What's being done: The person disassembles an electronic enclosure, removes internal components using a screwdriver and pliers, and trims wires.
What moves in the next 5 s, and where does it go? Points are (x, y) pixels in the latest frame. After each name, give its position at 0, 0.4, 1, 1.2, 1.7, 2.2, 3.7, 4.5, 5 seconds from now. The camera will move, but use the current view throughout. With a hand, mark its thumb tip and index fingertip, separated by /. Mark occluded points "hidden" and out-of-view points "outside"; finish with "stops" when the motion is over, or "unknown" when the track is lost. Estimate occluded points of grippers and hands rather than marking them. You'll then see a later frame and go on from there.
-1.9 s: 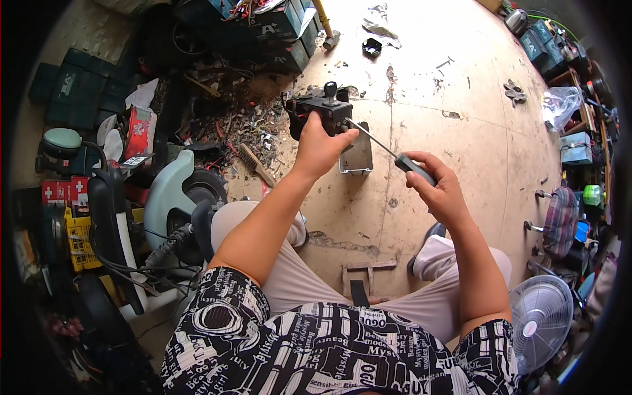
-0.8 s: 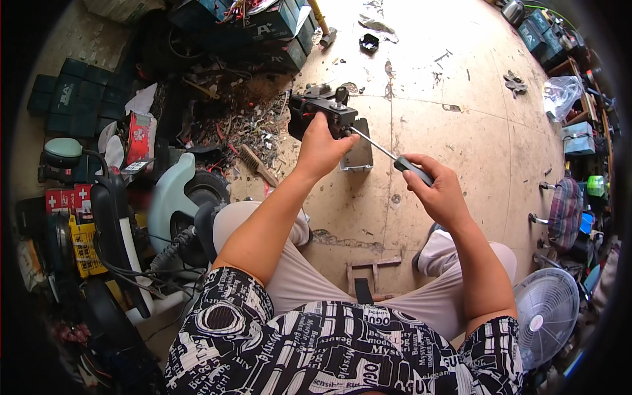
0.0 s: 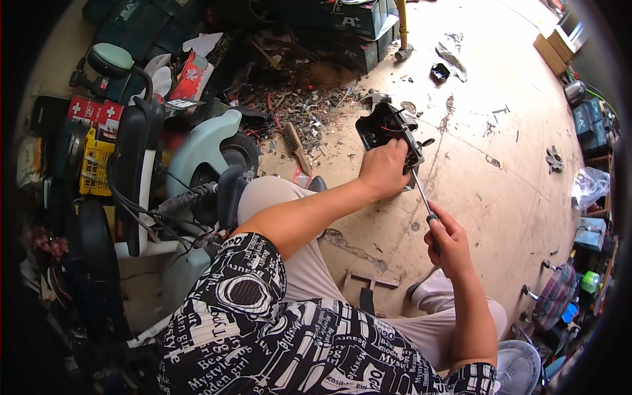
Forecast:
black plastic housing with key lock and wires: (389, 136) (381, 127) (379, 123) (378, 122) (377, 121) stops
green-handled screwdriver: (429, 211) (433, 194) (439, 188) (440, 186) (437, 183) (438, 180) (435, 183) (443, 179) (441, 182)
left hand: (408, 172)/(400, 150) (401, 160)/(388, 143) (403, 154)/(388, 135) (401, 153)/(386, 134) (403, 152)/(385, 133) (402, 150)/(384, 131) stops
right hand: (431, 222)/(427, 205) (448, 207)/(447, 190) (455, 203)/(451, 200) (456, 199)/(451, 201) (459, 199)/(450, 199) (458, 196)/(450, 196) (457, 198)/(448, 198) (470, 190)/(463, 191) (467, 196)/(454, 200)

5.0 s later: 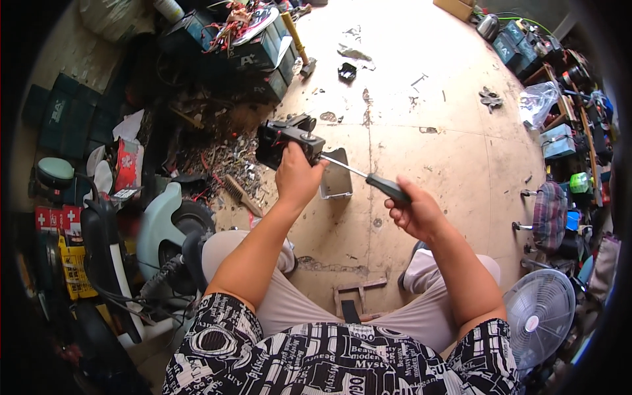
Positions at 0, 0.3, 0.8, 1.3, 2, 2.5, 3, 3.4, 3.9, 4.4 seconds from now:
left hand: (325, 161)/(301, 151) (322, 162)/(299, 148) (322, 158)/(299, 148) (318, 160)/(298, 149) (309, 155)/(294, 146) (313, 158)/(297, 144) (312, 154)/(297, 142) (319, 158)/(301, 142) (320, 162)/(302, 146) (322, 164)/(303, 149)
right hand: (399, 179)/(389, 188) (394, 180)/(386, 185) (394, 178)/(387, 179) (394, 174)/(380, 186) (392, 173)/(382, 184) (389, 177)/(376, 189) (387, 182)/(378, 192) (396, 175)/(386, 184) (397, 173)/(388, 177) (389, 186)/(387, 183)

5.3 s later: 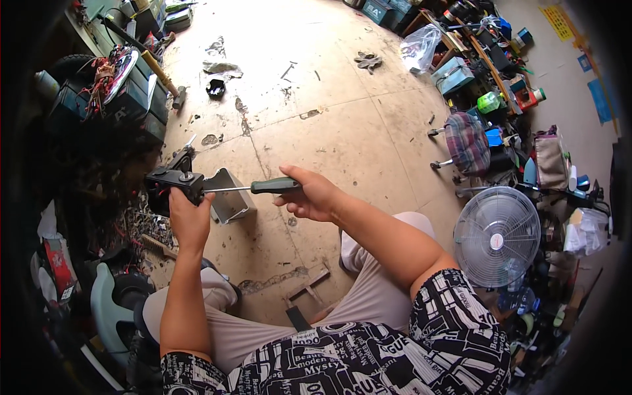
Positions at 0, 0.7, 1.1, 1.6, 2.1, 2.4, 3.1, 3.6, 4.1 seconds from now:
black plastic housing with key lock and wires: (174, 188) (176, 186) (173, 187) (172, 187) (175, 188) (183, 185) (187, 189) stops
green-handled screwdriver: (252, 187) (255, 186) (251, 188) (249, 192) (251, 188) (259, 178) (251, 190) (262, 210) (266, 210)
left hand: (210, 194)/(185, 187) (211, 194)/(188, 188) (209, 192)/(185, 186) (207, 191)/(184, 187) (210, 192)/(189, 190) (218, 186)/(196, 186) (222, 190)/(200, 190) (223, 191)/(201, 186) (228, 198)/(209, 189)
right hand: (283, 168)/(274, 185) (276, 178)/(275, 180) (274, 186)/(273, 188) (272, 185)/(272, 186) (272, 192)/(270, 180) (282, 178)/(282, 172) (274, 189)/(275, 183) (276, 202)/(271, 216) (272, 218)/(263, 208)

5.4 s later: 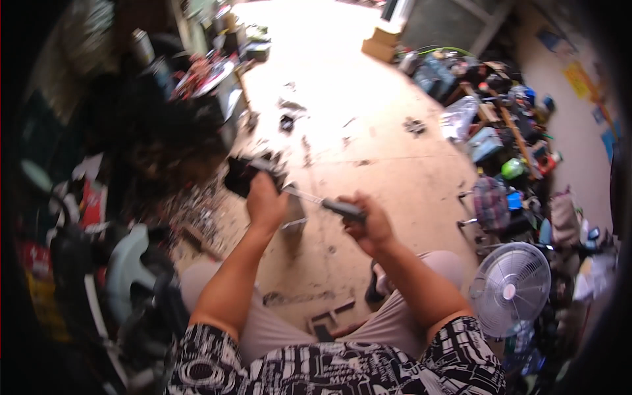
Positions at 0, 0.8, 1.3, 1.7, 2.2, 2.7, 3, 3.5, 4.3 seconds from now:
right hand: (361, 193)/(342, 200) (355, 201)/(352, 212) (354, 200)/(347, 203) (354, 202)/(350, 201) (354, 206)/(350, 204) (350, 209)/(347, 199) (352, 205)/(348, 207) (359, 198)/(351, 207) (356, 202)/(350, 204)

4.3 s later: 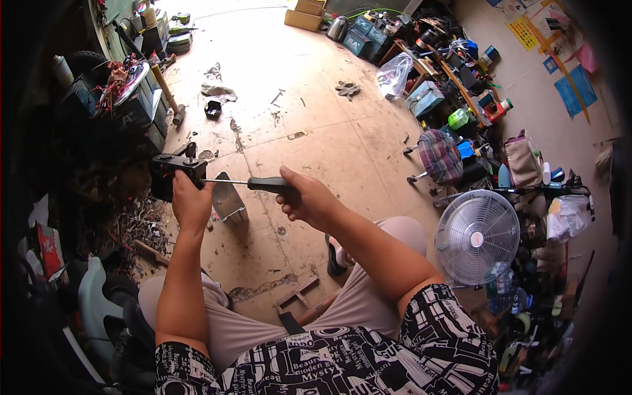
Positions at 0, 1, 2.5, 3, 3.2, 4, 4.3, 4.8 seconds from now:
black plastic housing with key lock and wires: (178, 173) (176, 174) (179, 176) (176, 176) (180, 174) (186, 176) (203, 181) (232, 188)
green-handled screwdriver: (249, 183) (247, 183) (250, 184) (249, 183) (252, 180) (258, 172) (276, 158) (315, 157)
left hand: (211, 180)/(187, 173) (209, 179)/(186, 173) (216, 183)/(191, 176) (213, 180)/(188, 174) (217, 179)/(191, 173) (223, 183)/(199, 178) (238, 189)/(213, 183) (235, 178)/(240, 172)
right hand: (279, 178)/(275, 182) (275, 181)/(272, 181) (276, 181)/(277, 181) (279, 175)/(278, 184) (281, 176)/(276, 176) (289, 165)/(288, 157) (302, 149)/(310, 139) (322, 140)/(325, 126)

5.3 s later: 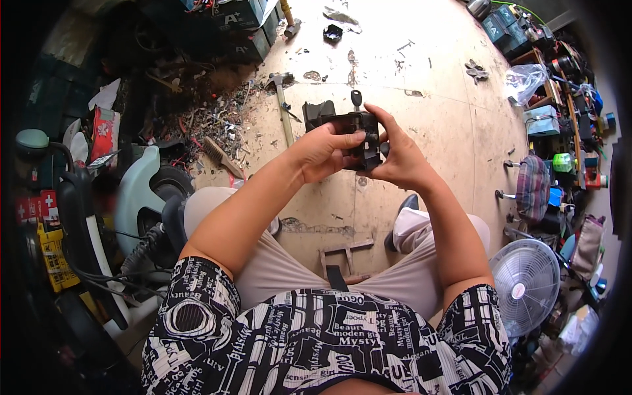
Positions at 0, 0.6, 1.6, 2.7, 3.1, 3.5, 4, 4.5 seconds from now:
black plastic housing with key lock and wires: (351, 139) (347, 129) (345, 139) (342, 150) (349, 149) (357, 148) (344, 137) (349, 149)
green-handled screwdriver: (385, 149) (383, 147) (393, 149) (401, 191) (384, 167) (386, 168) (396, 183) (406, 198)
left hand: (363, 132)/(368, 121) (358, 122)/(358, 117) (346, 172)/(352, 136) (343, 181)/(353, 147) (350, 154)/(354, 138) (354, 156)/(357, 133) (358, 172)/(350, 141) (348, 182)/(350, 155)
right hand: (361, 171)/(370, 105) (357, 159)/(374, 106) (378, 149)/(377, 138) (380, 149)/(381, 160) (359, 180)/(370, 132) (358, 177)/(379, 123) (377, 146)/(375, 153) (381, 153)/(385, 167)

